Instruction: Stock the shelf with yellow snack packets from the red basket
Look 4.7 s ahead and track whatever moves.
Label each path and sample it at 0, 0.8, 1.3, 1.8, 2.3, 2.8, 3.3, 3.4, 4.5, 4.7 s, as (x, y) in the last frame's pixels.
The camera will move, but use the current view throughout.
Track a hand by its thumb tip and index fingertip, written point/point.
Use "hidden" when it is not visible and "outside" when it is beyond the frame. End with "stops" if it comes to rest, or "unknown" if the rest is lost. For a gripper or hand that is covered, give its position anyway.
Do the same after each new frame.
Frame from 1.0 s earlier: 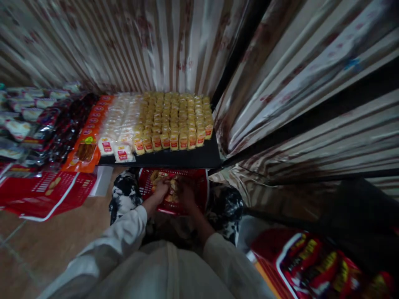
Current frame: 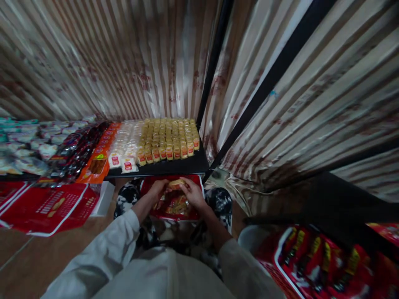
yellow snack packet with red label: (176, 184) (182, 177) (192, 161) (200, 148) (198, 145) stops
right hand: (181, 185)/(178, 178) (188, 177)/(186, 177) (193, 169)/(195, 158) (199, 152)/(205, 147) (198, 148)/(202, 144) (199, 152)/(200, 146) stops

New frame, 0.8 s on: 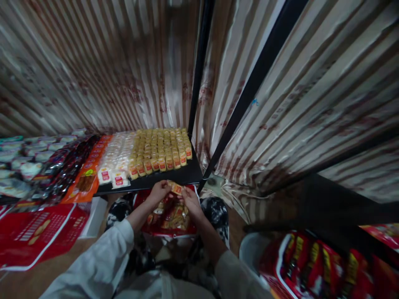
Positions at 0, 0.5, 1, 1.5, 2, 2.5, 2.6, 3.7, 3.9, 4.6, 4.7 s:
yellow snack packet with red label: (176, 189) (185, 170) (193, 156) (190, 152) stops
left hand: (174, 187)/(173, 186) (184, 172)/(185, 168) (187, 164)/(189, 158) (185, 167)/(188, 162) (184, 168)/(188, 165) stops
right hand: (181, 188)/(180, 188) (186, 179)/(188, 168) (192, 161)/(197, 156) (190, 157)/(194, 153) (191, 161)/(193, 154) stops

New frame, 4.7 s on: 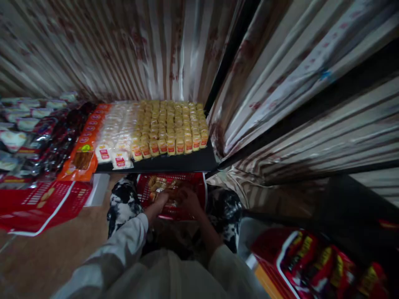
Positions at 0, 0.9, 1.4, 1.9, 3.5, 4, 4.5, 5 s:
yellow snack packet with red label: (173, 195) (184, 183) (188, 175) (202, 153) (213, 110) (212, 111) hidden hidden
left hand: (173, 192)/(174, 193) (179, 187)/(177, 179) (185, 176)/(189, 168) (204, 155)/(205, 148) (213, 111)/(217, 110) (210, 109)/(212, 111) (211, 114)/(209, 115) (208, 112)/(208, 112)
right hand: (181, 194)/(177, 194) (193, 183)/(193, 177) (190, 183)/(192, 171) (202, 163)/(205, 153) (207, 125)/(208, 122) stops

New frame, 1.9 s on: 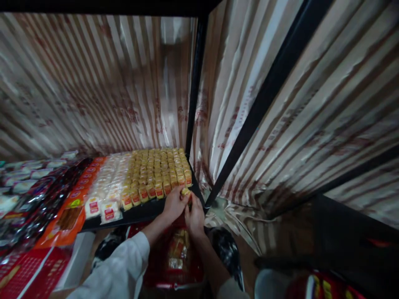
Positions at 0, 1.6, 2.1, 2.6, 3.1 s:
yellow snack packet with red label: (186, 193) (190, 153) (190, 154) hidden hidden
left hand: (187, 195)/(187, 187) (190, 154)/(193, 153) (188, 153)/(191, 153) stops
right hand: (187, 203)/(189, 192) (187, 166)/(189, 163) stops

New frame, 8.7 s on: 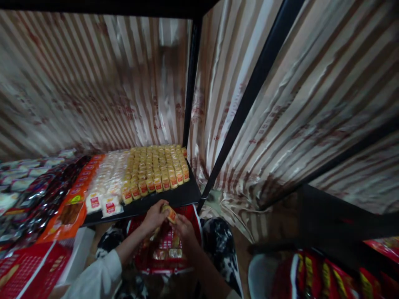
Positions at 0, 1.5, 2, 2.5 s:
yellow snack packet with red label: (170, 213) (187, 150) hidden hidden
left hand: (167, 209)/(169, 203) (188, 149)/(189, 147) unknown

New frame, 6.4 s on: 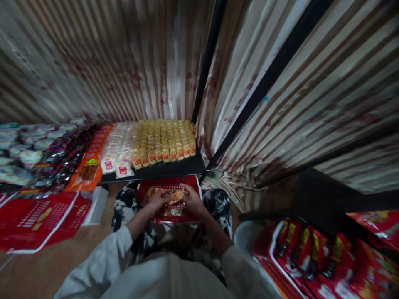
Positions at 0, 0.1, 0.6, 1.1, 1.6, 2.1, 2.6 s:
yellow snack packet with red label: (176, 196) (176, 197) (177, 197) (180, 170) (193, 126) (198, 127) (198, 130)
left hand: (174, 197)/(173, 192) (175, 200)/(175, 193) (181, 197)/(177, 193) (184, 167)/(181, 163) (193, 125)/(191, 121) (198, 128)/(198, 126) (200, 130)/(201, 130)
right hand: (182, 196)/(179, 185) (182, 195)/(180, 183) (182, 190)/(181, 177) (188, 161)/(188, 156) (198, 145)/(199, 142) (200, 142)/(198, 141) (198, 143)/(195, 142)

